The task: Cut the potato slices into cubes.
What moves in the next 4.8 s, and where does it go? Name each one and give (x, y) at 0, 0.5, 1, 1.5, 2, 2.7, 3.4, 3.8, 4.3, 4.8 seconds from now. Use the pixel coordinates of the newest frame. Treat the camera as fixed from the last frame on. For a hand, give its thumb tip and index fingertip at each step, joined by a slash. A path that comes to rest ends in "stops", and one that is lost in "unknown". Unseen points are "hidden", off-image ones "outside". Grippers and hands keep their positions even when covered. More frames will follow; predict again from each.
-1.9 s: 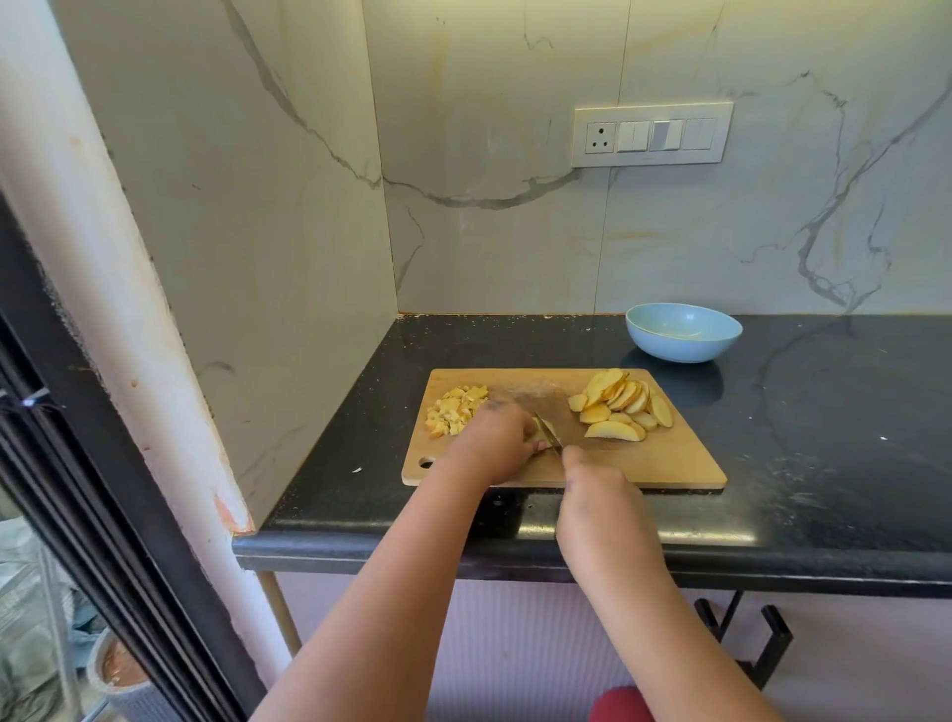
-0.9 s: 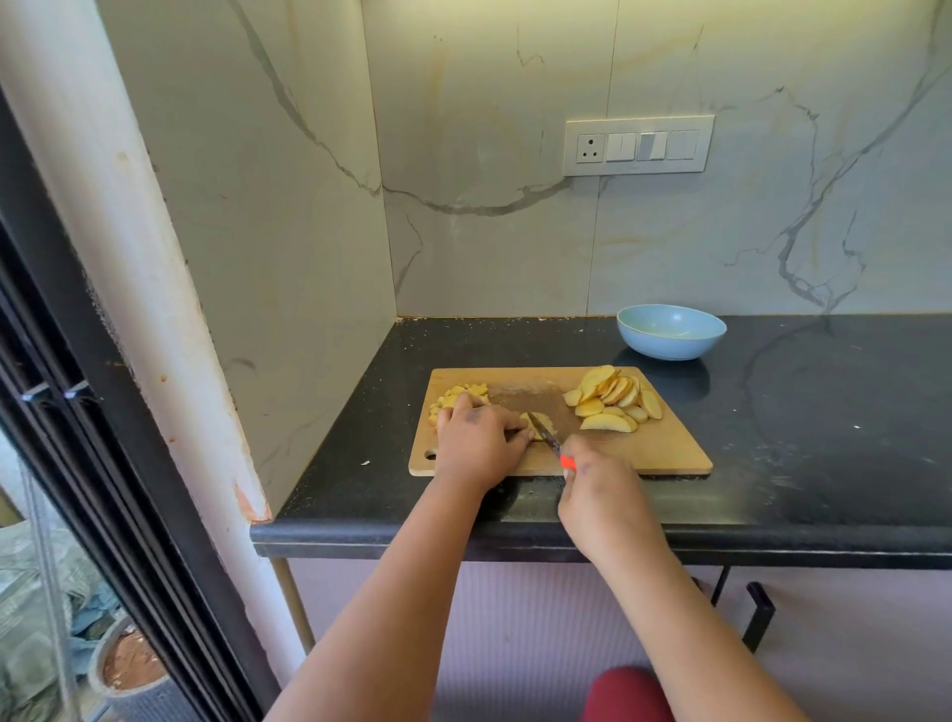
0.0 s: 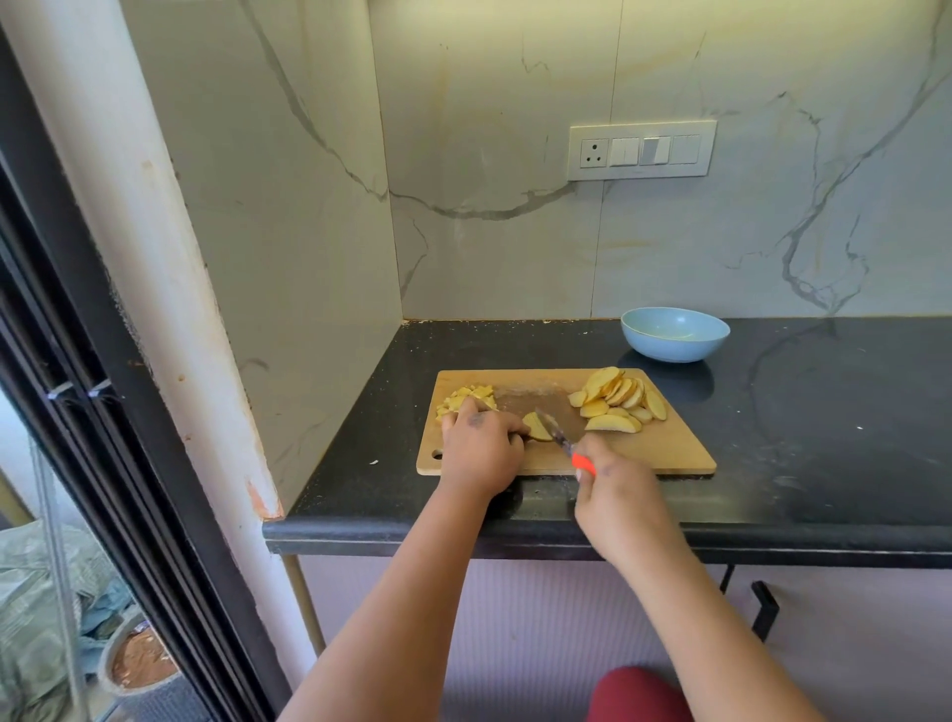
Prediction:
knife with orange handle: (570, 450) (535, 429) (615, 387) (597, 393) (621, 384) (659, 376) (675, 374) (672, 374) (627, 384) (581, 438)
potato slice: (537, 426) (535, 423) (540, 426) (537, 408) (534, 395) hidden hidden hidden hidden hidden
long potato slice: (611, 424) (611, 424) (611, 424) (611, 424) (611, 424) (611, 424) (611, 424) (624, 423) (556, 423) (552, 421)
left hand: (511, 426)/(529, 424) (510, 428)/(529, 431) (510, 424)/(522, 421) (570, 428)/(553, 397) (527, 391)/(512, 358) (512, 378)/(505, 370) (571, 385)/(578, 376) (611, 420)/(620, 413) (553, 400)/(537, 397) (547, 423)/(539, 421)
right hand: (585, 469)/(570, 450) (555, 465)/(544, 441) (628, 395)/(619, 393) (607, 410)/(600, 398) (631, 401)/(623, 390) (664, 391)/(662, 382) (678, 392)/(679, 380) (676, 392)/(675, 380) (637, 403)/(630, 391) (591, 449)/(579, 437)

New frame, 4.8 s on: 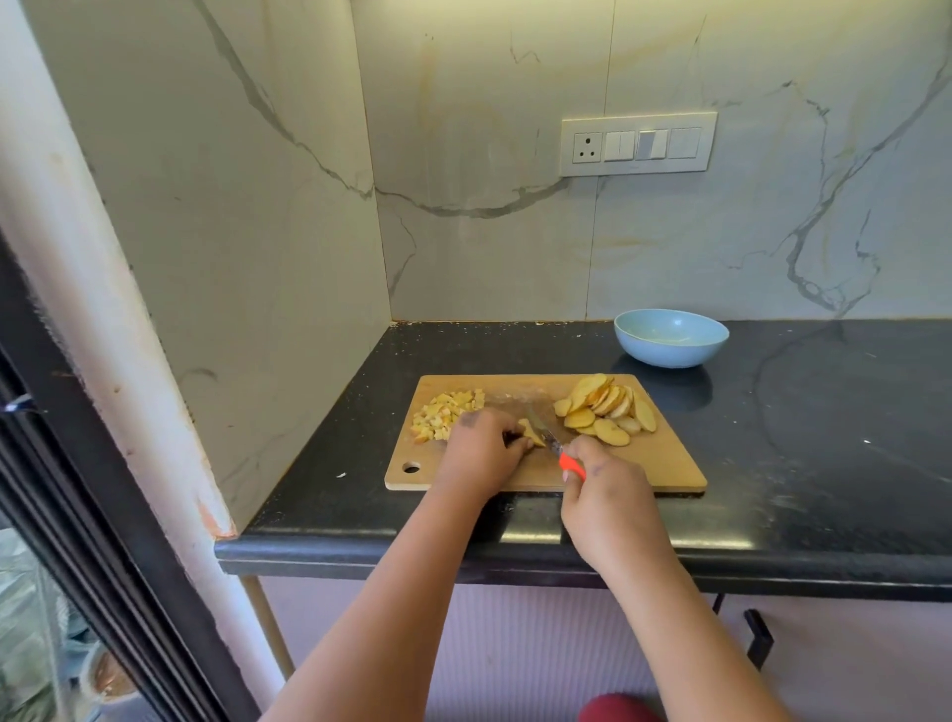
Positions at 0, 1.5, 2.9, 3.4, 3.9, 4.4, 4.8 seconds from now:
knife with orange handle: (559, 453) (592, 445) (564, 445) (552, 451) (584, 467) (532, 444) (575, 458)
left hand: (527, 434)/(520, 431) (518, 430)/(516, 442) (520, 424)/(529, 411) (512, 427)/(518, 408) (505, 425)/(508, 409) (503, 428)/(510, 412) (500, 425)/(501, 405)
right hand: (570, 465)/(558, 451) (615, 448)/(602, 451) (570, 461)/(562, 441) (575, 477)/(553, 445) (612, 480)/(592, 467) (564, 480)/(541, 445) (600, 460)/(582, 457)

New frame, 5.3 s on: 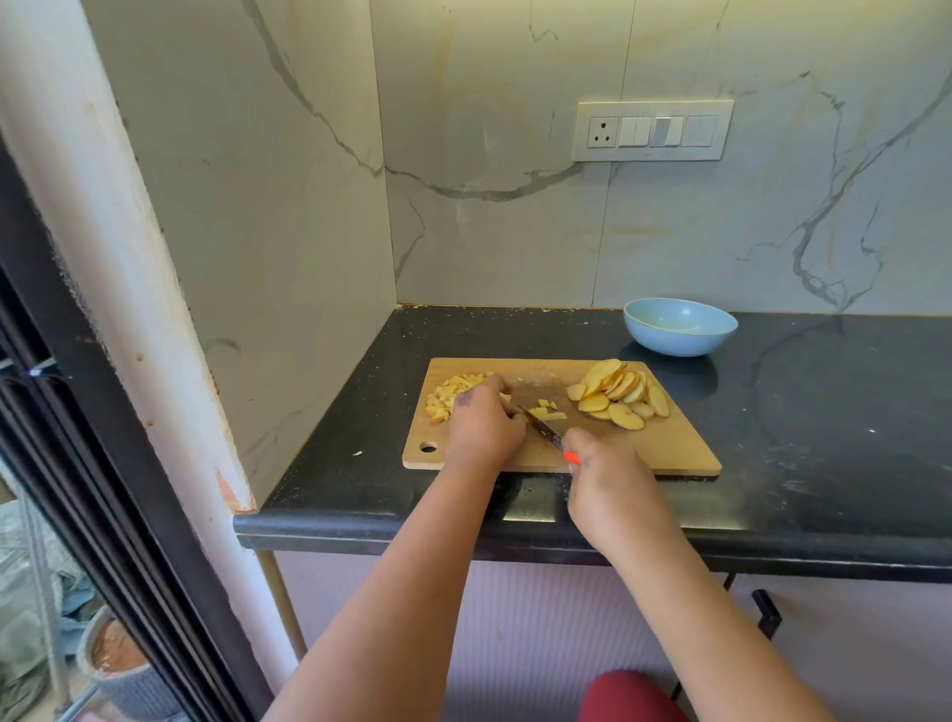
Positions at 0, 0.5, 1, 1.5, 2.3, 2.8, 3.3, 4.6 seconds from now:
knife with orange handle: (556, 439) (620, 398) (612, 382) (645, 372) (649, 371) (649, 373) (596, 433) (629, 416)
small potato slice: (576, 392) (576, 392) (576, 392) (576, 392) (579, 389) (567, 401) (554, 414) (552, 416)
left hand: (513, 411)/(507, 384) (498, 400)/(502, 385) (578, 417)/(567, 390) (504, 371)/(497, 367) (584, 398)/(584, 372) (541, 391)/(546, 399) (532, 414)/(552, 412) (547, 417)/(566, 417)
right hand: (586, 472)/(562, 448) (634, 403)/(627, 405) (622, 402)/(615, 392) (654, 389)/(649, 378) (657, 386)/(654, 374) (656, 388)/(651, 376) (605, 446)/(590, 428) (650, 428)/(633, 419)

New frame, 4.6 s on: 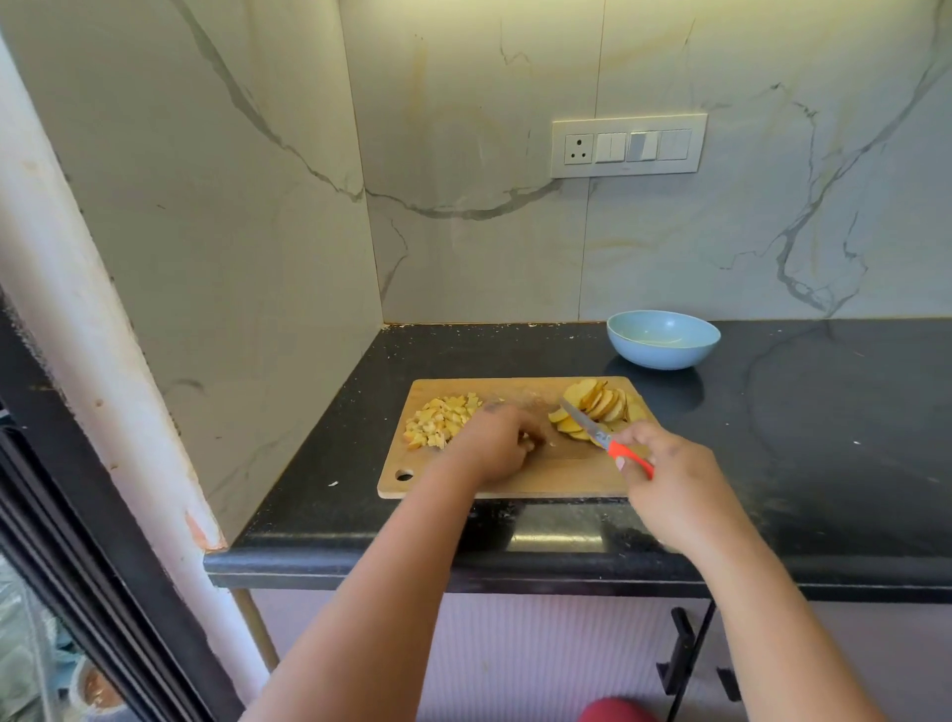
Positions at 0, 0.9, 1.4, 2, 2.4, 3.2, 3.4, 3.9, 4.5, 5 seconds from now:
knife with orange handle: (602, 439) (539, 440) (572, 458) (583, 462) (547, 470) (594, 403) (592, 406) (615, 399) stops
left hand: (524, 440)/(544, 439) (525, 430)/(520, 435) (516, 437)/(515, 438) (516, 435)/(504, 419) (504, 436)/(492, 413) (545, 457)/(555, 430) (542, 438)/(536, 409) (480, 394)/(488, 395) (581, 412)/(564, 401) (497, 428)/(518, 426)
right hand: (623, 451)/(607, 442) (571, 483)/(551, 459) (591, 473)/(572, 462) (607, 462)/(588, 460) (571, 494)/(549, 479) (606, 423)/(596, 413) (604, 426)/(594, 415) (622, 415)/(618, 403) stops

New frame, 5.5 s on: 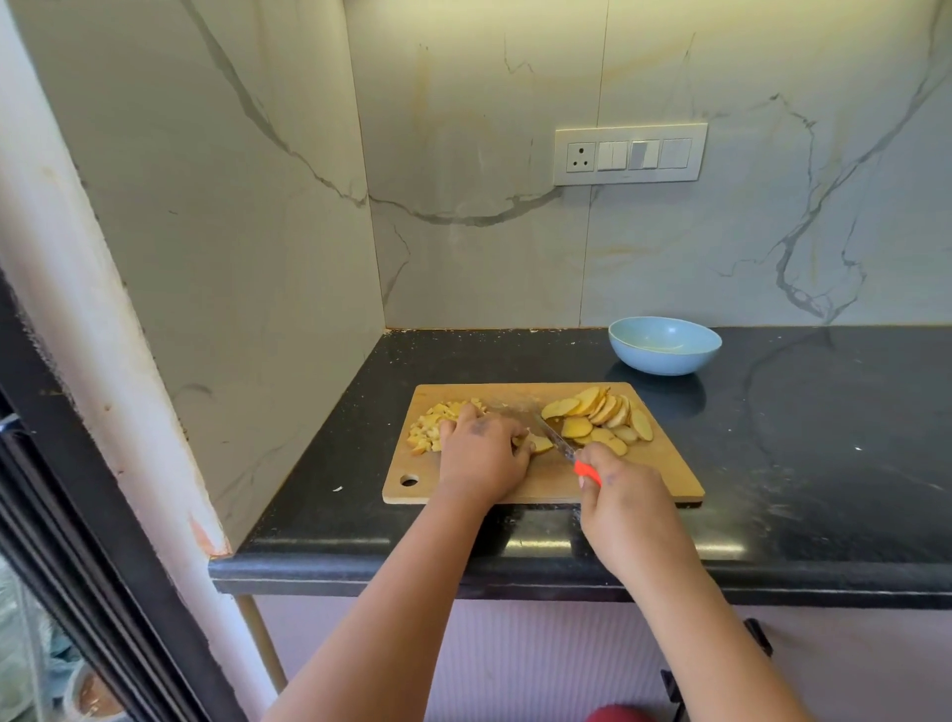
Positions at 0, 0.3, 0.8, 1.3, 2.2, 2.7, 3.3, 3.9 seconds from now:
knife with orange handle: (571, 454) (582, 460) (570, 465) (564, 471) (562, 468) (542, 460) (534, 445) (565, 473)
left hand: (531, 433)/(525, 423) (549, 448)/(524, 442) (543, 458)/(530, 446) (535, 444)/(526, 443) (530, 445)/(523, 442) (530, 443)/(521, 442) (528, 444)/(521, 444) (501, 452)/(521, 447)
right hand: (584, 470)/(571, 457) (596, 477)/(583, 463) (580, 488)/(569, 462) (589, 495)/(565, 476) (585, 492)/(566, 464) (570, 501)/(552, 471) (553, 500)/(542, 458) (582, 495)/(564, 473)

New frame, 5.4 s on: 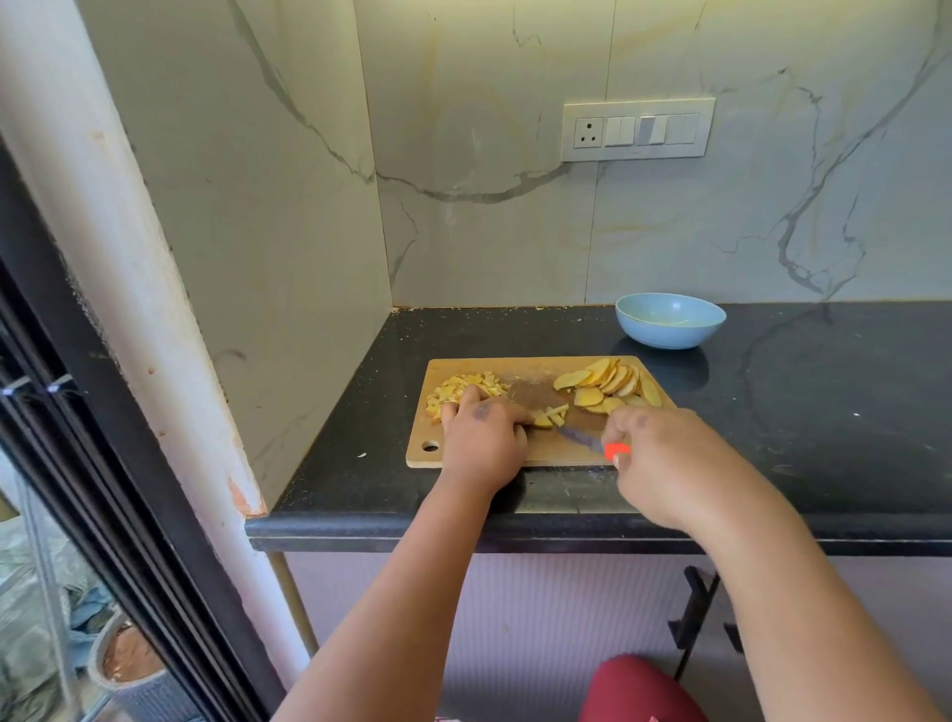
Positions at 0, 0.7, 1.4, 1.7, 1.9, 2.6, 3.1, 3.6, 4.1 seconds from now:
knife with orange handle: (598, 445) (594, 446) (615, 420) (606, 423) (609, 421) (609, 402) stops
left hand: (511, 415)/(531, 413) (514, 419)/(526, 423) (545, 415)/(550, 415) (540, 414)/(537, 414) (550, 415)/(547, 410) (570, 419)/(570, 414) (558, 410)/(546, 405) (567, 392)/(560, 393) (547, 428)/(548, 428)
right hand: (627, 464)/(608, 445) (619, 450)/(603, 442) (638, 433)/(623, 426) (625, 435)/(611, 422) (627, 433)/(613, 420) (623, 423)/(613, 410) stops

